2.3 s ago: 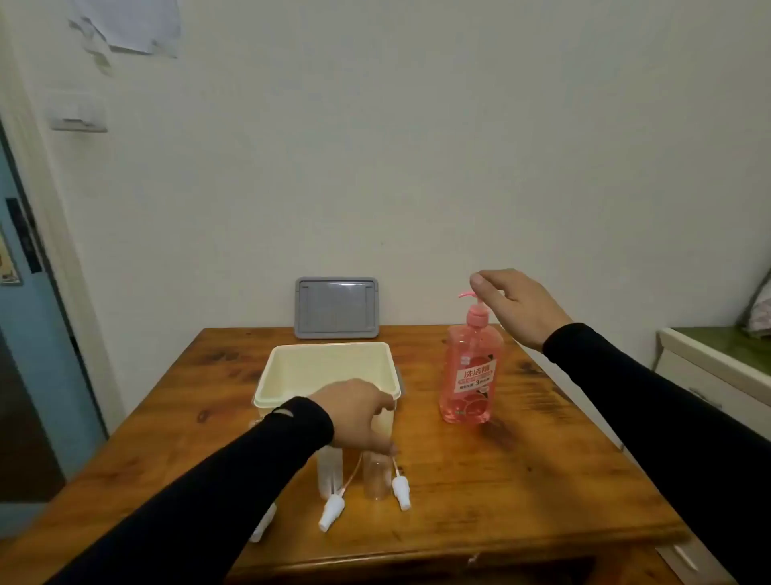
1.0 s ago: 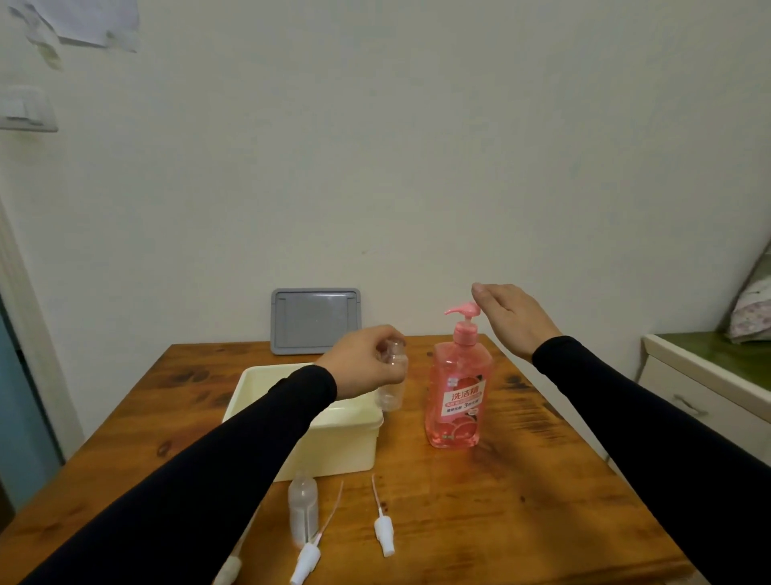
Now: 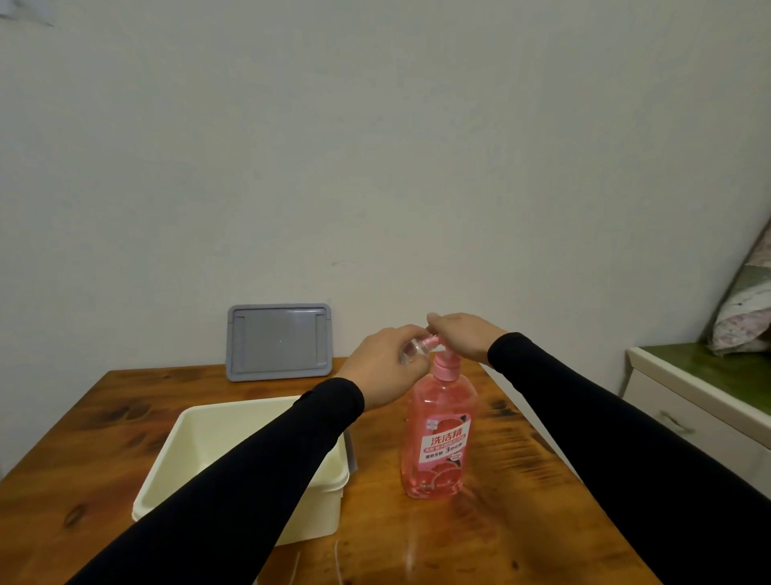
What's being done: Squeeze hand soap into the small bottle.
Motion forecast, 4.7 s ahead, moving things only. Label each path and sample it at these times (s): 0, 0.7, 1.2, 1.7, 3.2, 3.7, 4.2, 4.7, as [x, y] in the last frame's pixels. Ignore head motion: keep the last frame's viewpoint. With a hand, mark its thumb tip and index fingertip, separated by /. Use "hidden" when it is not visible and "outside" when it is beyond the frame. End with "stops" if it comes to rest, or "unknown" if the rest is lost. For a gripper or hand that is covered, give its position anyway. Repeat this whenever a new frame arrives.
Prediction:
right hand: [430, 315]/[425, 332] [433, 324]/[432, 343] [436, 336]/[431, 346] [437, 340]/[434, 350] [442, 354]/[435, 348] [441, 350]/[435, 347] stops

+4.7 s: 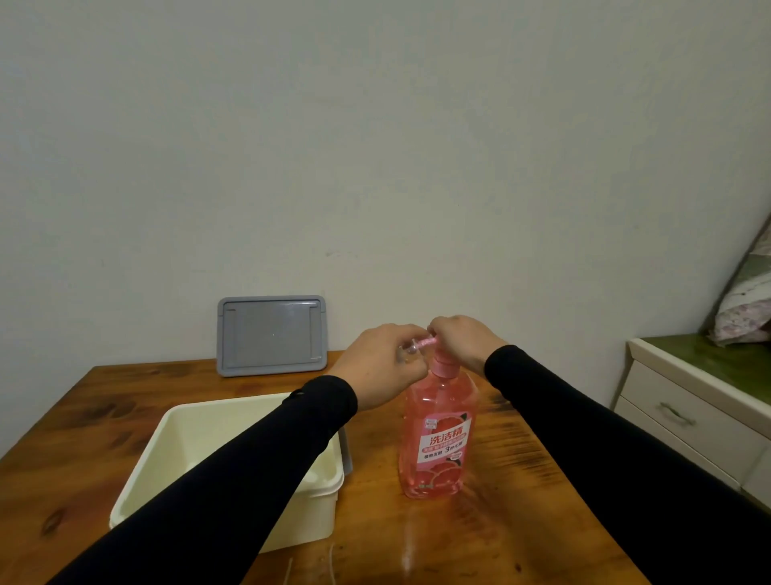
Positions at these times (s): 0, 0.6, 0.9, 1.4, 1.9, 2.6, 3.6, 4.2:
right hand: [439, 341]/[435, 338] [442, 344]/[438, 343] [439, 321]/[437, 340] stops

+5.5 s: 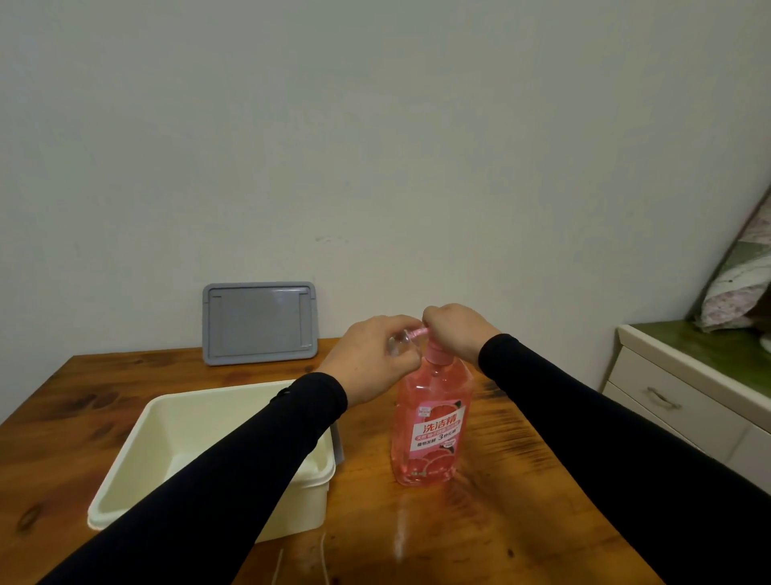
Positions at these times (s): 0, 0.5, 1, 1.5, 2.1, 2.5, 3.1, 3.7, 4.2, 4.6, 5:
right hand: [436, 337]/[431, 335] [433, 319]/[430, 335] [434, 319]/[430, 333] [439, 334]/[431, 336] [437, 333]/[430, 335] [433, 316]/[429, 333] [434, 326]/[428, 329] [433, 324]/[428, 336] [432, 317]/[424, 336] [431, 303]/[428, 322] [435, 312]/[427, 331]

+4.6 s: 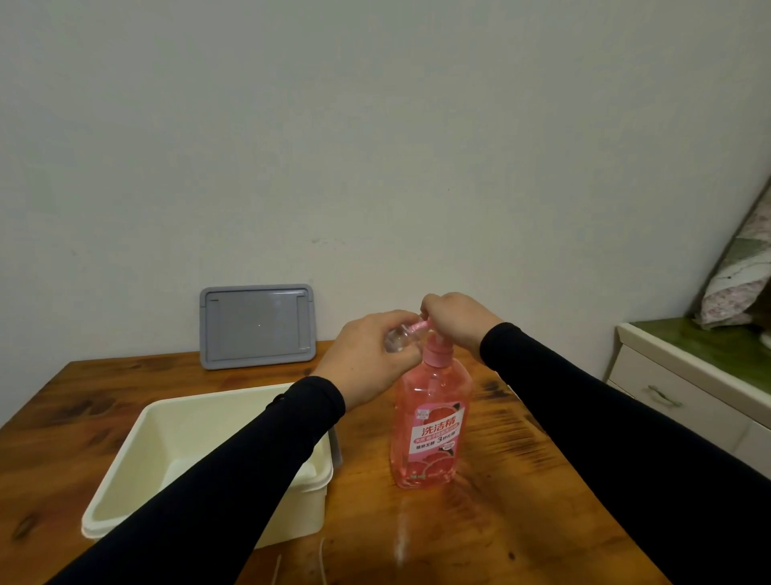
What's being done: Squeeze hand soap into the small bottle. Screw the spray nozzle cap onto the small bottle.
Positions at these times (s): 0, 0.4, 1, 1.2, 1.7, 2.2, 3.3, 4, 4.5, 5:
small clear plastic bottle: [390, 352] [390, 356] [389, 355] [387, 358] [388, 354] [386, 352] [380, 367] [312, 460] [278, 542] [278, 554]
left hand: [422, 340]/[424, 311] [421, 344]/[424, 314] [419, 342]/[422, 314] [417, 344]/[418, 315] [417, 342]/[418, 311] [417, 341]/[418, 313] [407, 350]/[395, 323] [348, 436]/[331, 395] [316, 509]/[296, 461] [316, 521]/[298, 469]
right hand: [428, 305]/[425, 324] [431, 313]/[424, 333] [431, 304]/[420, 324] [430, 310]/[423, 330] [431, 309]/[425, 327] [432, 309]/[423, 324] [434, 261]/[422, 291] [412, 393]/[414, 436] outside/[341, 568] outside

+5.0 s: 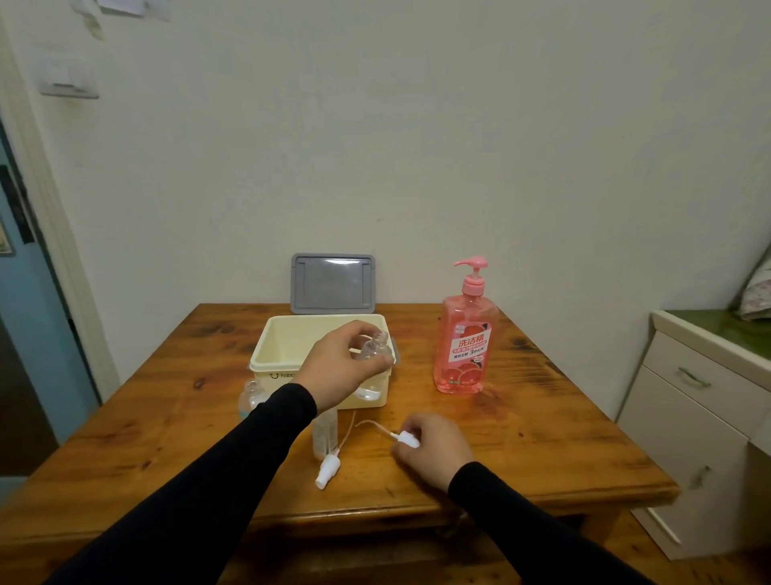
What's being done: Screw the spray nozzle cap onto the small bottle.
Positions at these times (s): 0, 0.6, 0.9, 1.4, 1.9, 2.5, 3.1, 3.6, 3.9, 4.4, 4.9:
small clear plastic bottle: [372, 368] [378, 357] [381, 358] [392, 371] [397, 380] [399, 383] [400, 383] [391, 381] [402, 380] [399, 380] [401, 373]
white spray nozzle cap with tube: [408, 440] [474, 323] [465, 329] [431, 337] [423, 351] [432, 348] [431, 344] [421, 342] [428, 337] [422, 337] [419, 328]
left hand: [394, 350]/[383, 327] [399, 347]/[383, 321] [404, 349]/[387, 322] [418, 370]/[409, 341] [424, 376]/[414, 343] [429, 381]/[419, 352] [431, 378]/[419, 351] [424, 373]/[408, 348] [431, 369]/[417, 352] [428, 368]/[415, 355] [429, 355]/[411, 346]
right hand: [392, 441]/[396, 432] [455, 325]/[461, 312] [448, 333]/[454, 320] [423, 342]/[417, 321] [417, 353]/[403, 332] [406, 349]/[411, 353] [409, 346]/[422, 358] [406, 346]/[410, 357] [405, 332]/[408, 321] [402, 341]/[406, 336] [405, 333]/[419, 331]

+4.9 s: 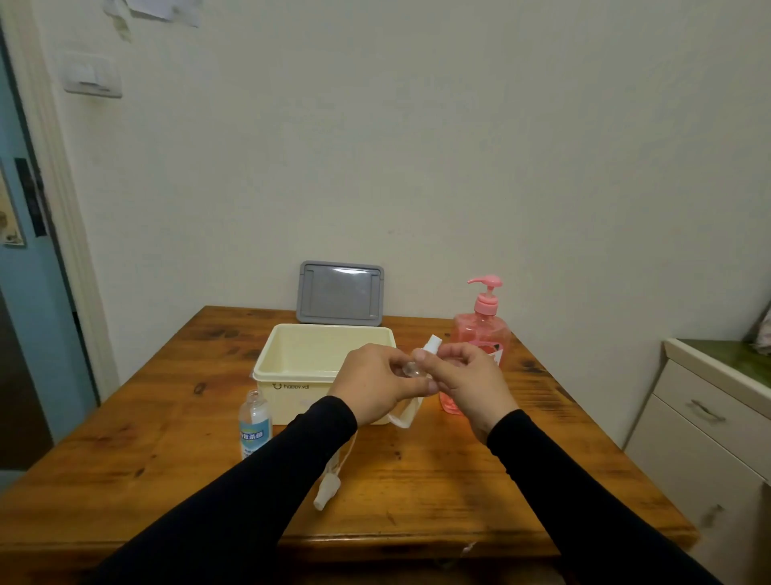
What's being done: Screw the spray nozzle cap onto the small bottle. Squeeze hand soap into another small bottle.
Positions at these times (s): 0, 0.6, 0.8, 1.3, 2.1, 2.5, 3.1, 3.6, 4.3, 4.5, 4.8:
small clear plastic bottle: [410, 393] [416, 386] [414, 381] [422, 389] [421, 424] [412, 448] stops
white spray nozzle cap with tube: [430, 347] [432, 337] [432, 336] [436, 335] [425, 390] [413, 418] stops
small frosted plastic bottle: [331, 464] [331, 464] [331, 464] [331, 464] [331, 464] [331, 464] [331, 464] [331, 464] [343, 409] [375, 366] [422, 322]
left hand: [439, 376]/[421, 365] [436, 382]/[433, 371] [438, 377]/[429, 362] [437, 380]/[441, 375] [439, 423]/[424, 410] [430, 446]/[413, 425] [414, 422]/[400, 389] [349, 417]/[313, 383] [353, 388]/[337, 364] [381, 354]/[363, 328] [419, 326]/[411, 308]
right hand: [416, 352]/[430, 349] [423, 341]/[416, 338] [419, 343]/[417, 335] [427, 338]/[415, 344] [430, 369]/[426, 356] [442, 411]/[446, 386] [440, 434]/[451, 396] [433, 435]/[444, 396] [444, 425]/[456, 387] [467, 380]/[472, 360] [499, 300]/[494, 299]

